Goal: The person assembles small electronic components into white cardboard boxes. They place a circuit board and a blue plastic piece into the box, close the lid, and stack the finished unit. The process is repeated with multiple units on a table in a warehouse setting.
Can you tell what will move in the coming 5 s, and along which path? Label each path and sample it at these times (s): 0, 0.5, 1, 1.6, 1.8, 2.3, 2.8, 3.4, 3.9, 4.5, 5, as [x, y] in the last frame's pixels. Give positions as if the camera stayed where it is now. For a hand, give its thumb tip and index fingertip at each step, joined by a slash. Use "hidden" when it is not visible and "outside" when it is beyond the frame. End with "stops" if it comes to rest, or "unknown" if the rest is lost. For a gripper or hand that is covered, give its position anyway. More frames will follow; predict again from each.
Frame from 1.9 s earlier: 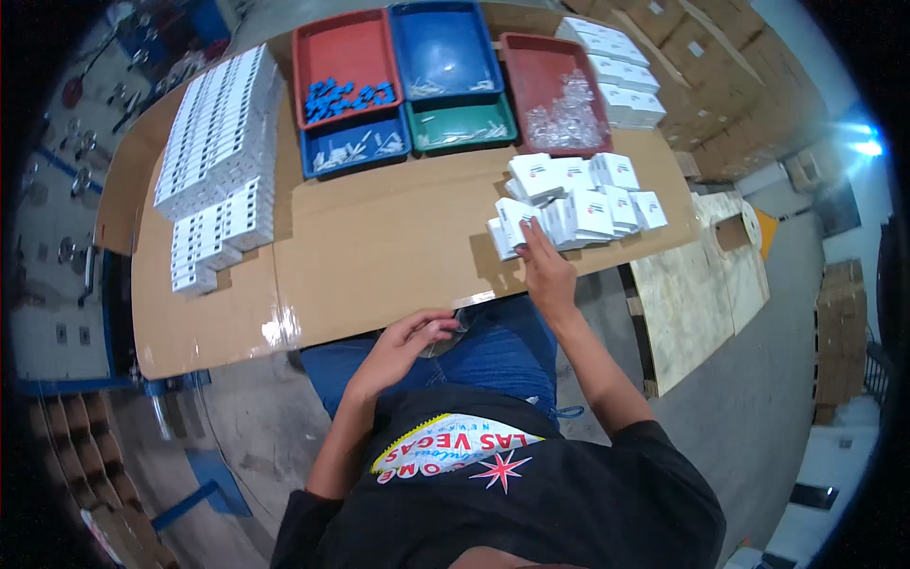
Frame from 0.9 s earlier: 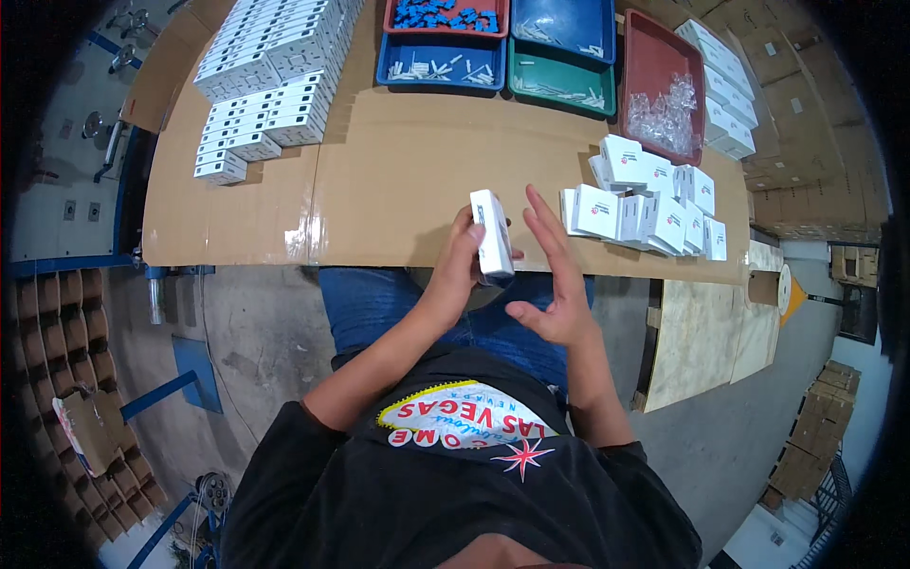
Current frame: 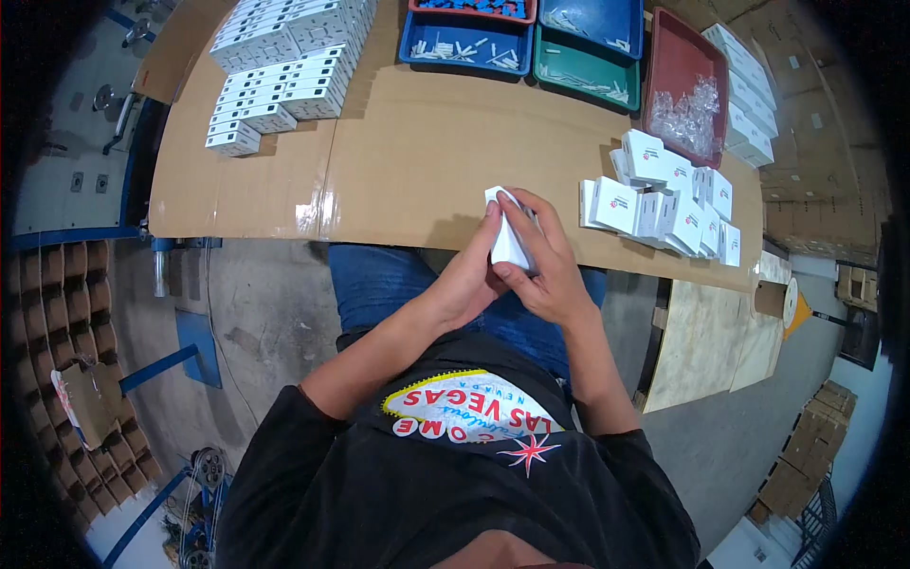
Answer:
white square plastic box base: [505, 236] [517, 232] [519, 242] [510, 239] [500, 232] [486, 230] [480, 230] [480, 230] [451, 222] [481, 217] [472, 218]
white square box lid with logo: [516, 230] [528, 230] [528, 240] [522, 237] [511, 230] [496, 227] [491, 229] [493, 228] [464, 217] [498, 216] [486, 212]
left hand: [485, 203]/[528, 215] [506, 229]/[536, 229] [512, 244]/[539, 238] [508, 243]/[519, 221] [515, 265]/[483, 191] [512, 295]/[458, 182] [505, 287]/[483, 192] [506, 277]/[493, 202] [436, 203]/[458, 176] [476, 216]/[488, 204] [494, 237]/[455, 178]
right hand: [490, 273]/[501, 201] [514, 277]/[513, 203] [524, 288]/[512, 218] [534, 296]/[515, 204] [555, 264]/[538, 177] [496, 259]/[492, 195] [489, 238]/[482, 201] [504, 235]/[467, 232] [479, 259]/[488, 212] [484, 258]/[501, 200] [492, 246]/[494, 205]

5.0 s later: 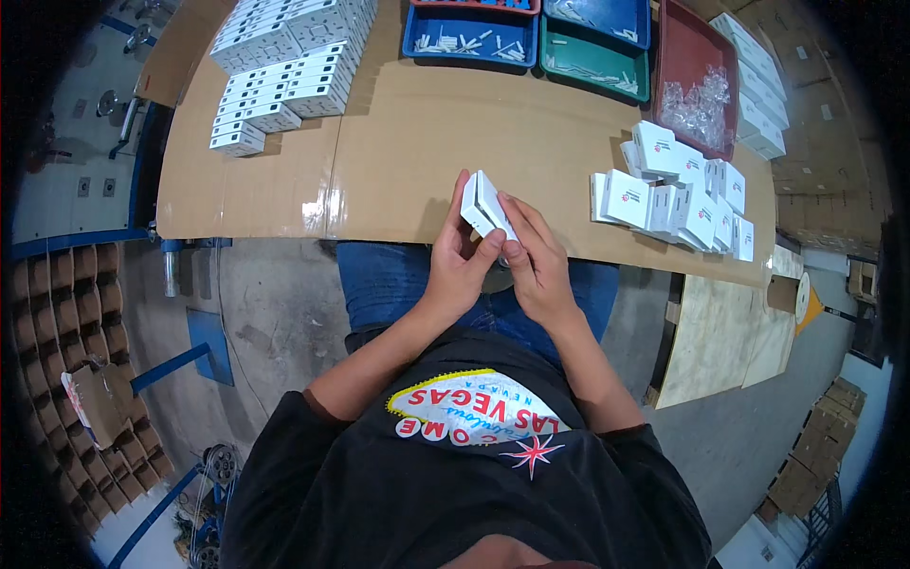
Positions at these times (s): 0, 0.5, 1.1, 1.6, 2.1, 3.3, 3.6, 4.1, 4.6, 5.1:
white square plastic box base: [481, 213] [479, 213] [513, 228] [507, 244] [506, 252] [495, 266] [539, 292] [524, 294] [519, 290] [513, 262]
white square box lid with logo: [495, 208] [494, 206] [526, 229] [522, 245] [520, 252] [511, 260] [550, 287] [537, 289] [530, 278] [524, 259]
left hand: [503, 233]/[463, 174] [504, 233]/[459, 173] [479, 220]/[499, 193] [496, 220]/[523, 214] [496, 232]/[525, 238] [476, 223]/[530, 241] [521, 251]/[567, 264] [508, 254]/[551, 270] [502, 248]/[546, 252] [524, 306]/[488, 204]
right hand: [501, 243]/[503, 200] [510, 235]/[504, 197] [490, 272]/[515, 194] [507, 300]/[501, 213] [523, 304]/[503, 221] [497, 296]/[505, 229] [529, 318]/[546, 257] [526, 309]/[534, 261] [528, 302]/[528, 251] [520, 319]/[533, 226]

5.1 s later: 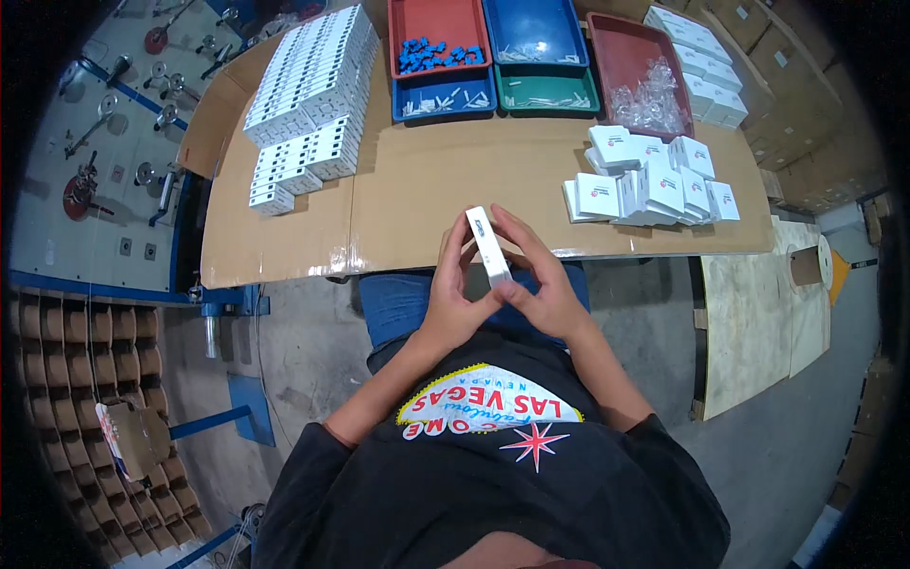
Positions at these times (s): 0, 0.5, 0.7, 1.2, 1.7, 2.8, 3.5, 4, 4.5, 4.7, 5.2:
white square plastic box base: [488, 246] [497, 251] [496, 251] [458, 218] [450, 204] stops
white square box lid with logo: [496, 243] [516, 254] [517, 242] [541, 211] [522, 209] [516, 196] stops
left hand: [508, 287]/[464, 210] [524, 308]/[482, 216] [525, 304]/[480, 212] [477, 234]/[444, 195] [457, 235]/[423, 191] stops
right hand: [498, 287]/[498, 215] [520, 299]/[496, 232] [535, 283]/[500, 224] [566, 188]/[544, 182] [524, 227]/[541, 199] [659, 108]/[659, 106] [640, 105]/[643, 106] [652, 104]/[654, 103] [641, 103]/[644, 101] [648, 101]/[650, 100] [640, 97]/[641, 96]

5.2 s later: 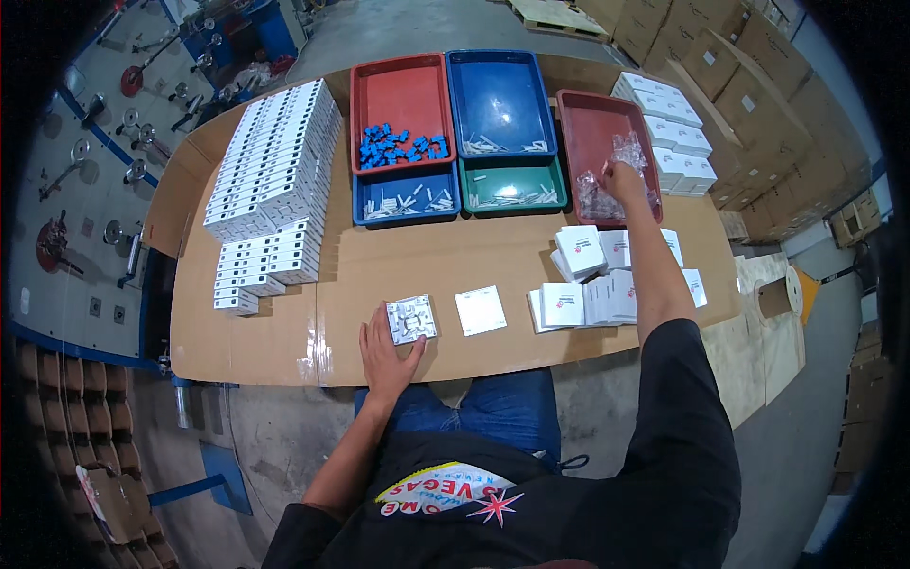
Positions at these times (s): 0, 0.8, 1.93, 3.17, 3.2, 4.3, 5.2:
small clear plastic bag: [607, 171] [505, 322] [479, 341] [471, 344] [471, 344] [473, 346] [457, 353]
left hand: [422, 338]/[383, 304] [490, 322]/[494, 317] [474, 350]/[467, 341] [464, 344]/[462, 344] [462, 344]/[462, 344] [464, 345]/[464, 341] [470, 357]/[465, 335]
right hand: [608, 174]/[609, 172] [517, 320]/[514, 292] [487, 336]/[481, 331] [478, 355]/[474, 345] [478, 355]/[474, 346] [479, 345]/[477, 337] [478, 351]/[467, 341]

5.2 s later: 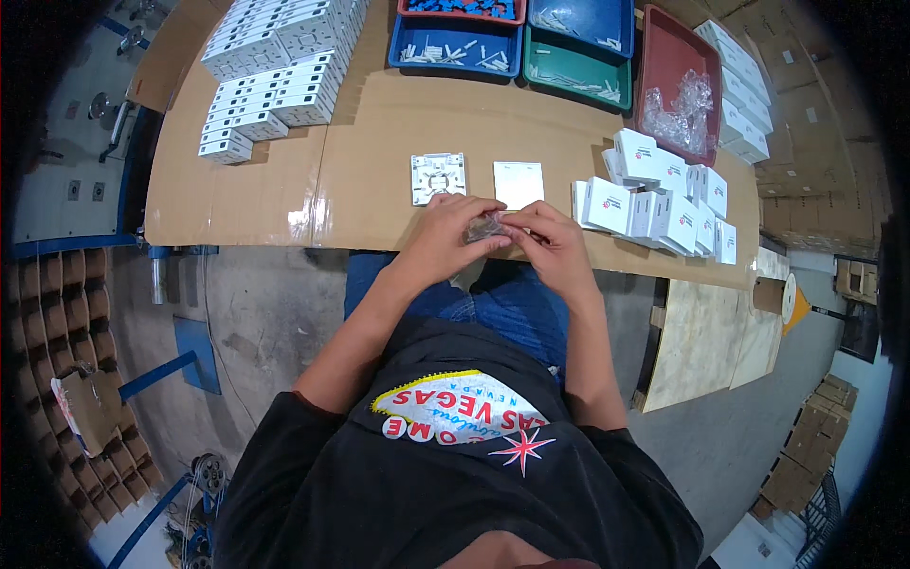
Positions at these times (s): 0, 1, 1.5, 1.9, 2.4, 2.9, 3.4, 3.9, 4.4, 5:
small clear plastic bag: [485, 228] [473, 228] [453, 243] [451, 231] [445, 233] [448, 215] [462, 221] [457, 226] [406, 192] [400, 195]
small white plastic tube: hidden hidden hidden hidden hidden [589, 21] [499, 207] [466, 216] hidden hidden
left hand: [499, 235]/[497, 209] [482, 246]/[480, 219] [466, 258]/[461, 230] [466, 242]/[461, 215] [461, 244]/[458, 218] [464, 228]/[456, 201] [483, 238]/[471, 200] [478, 234]/[473, 203] [422, 193]/[409, 172] [416, 193]/[400, 176]
right hand: [510, 231]/[501, 216] [592, 49]/[592, 46] [564, 31]/[565, 27] [572, 31]/[577, 26] [574, 23]/[577, 23] [591, 23]/[589, 19] [511, 210]/[513, 200] [476, 227]/[473, 226] [505, 105]/[507, 104] [463, 62]/[469, 60]

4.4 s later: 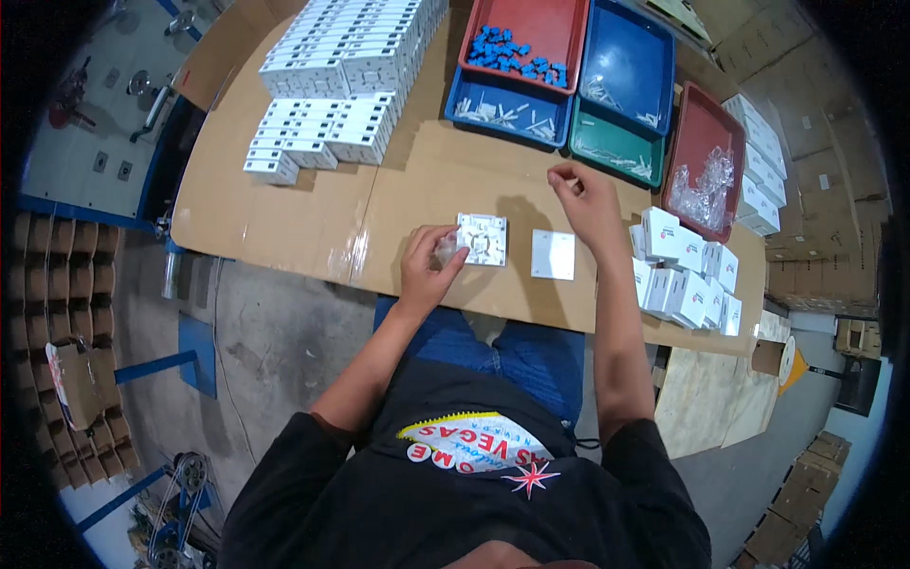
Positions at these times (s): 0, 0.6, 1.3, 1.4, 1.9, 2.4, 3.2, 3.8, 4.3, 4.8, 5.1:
small clear plastic bag: [448, 248] [441, 249] [440, 247] [440, 246] [467, 253] [493, 265] [477, 273] [481, 269] [490, 270] [489, 271] [481, 270]
small white plastic stick: hidden hidden hidden [534, 110] [489, 240] [502, 262] hidden hidden hidden hidden hidden
thin translucent plastic sleeve: hidden hidden hidden hidden hidden hidden hidden hidden [517, 261] [497, 268] hidden
left hand: [463, 250]/[454, 229] [457, 249]/[443, 231] [456, 246]/[444, 229] [457, 246]/[444, 228] [478, 259]/[470, 233] [501, 275]/[495, 249] [486, 279]/[483, 257] [488, 276]/[485, 257] [503, 279]/[497, 254] [499, 281]/[494, 255] [495, 277]/[487, 254]
right hand: [551, 178]/[552, 176] [509, 121]/[515, 119] [521, 106]/[523, 102] [519, 107]/[521, 105] [493, 231]/[490, 224] [518, 257]/[515, 246] [643, 156]/[640, 153] [639, 146]/[643, 143] [530, 260]/[526, 252] [505, 268]/[508, 265] [556, 218]/[559, 218]

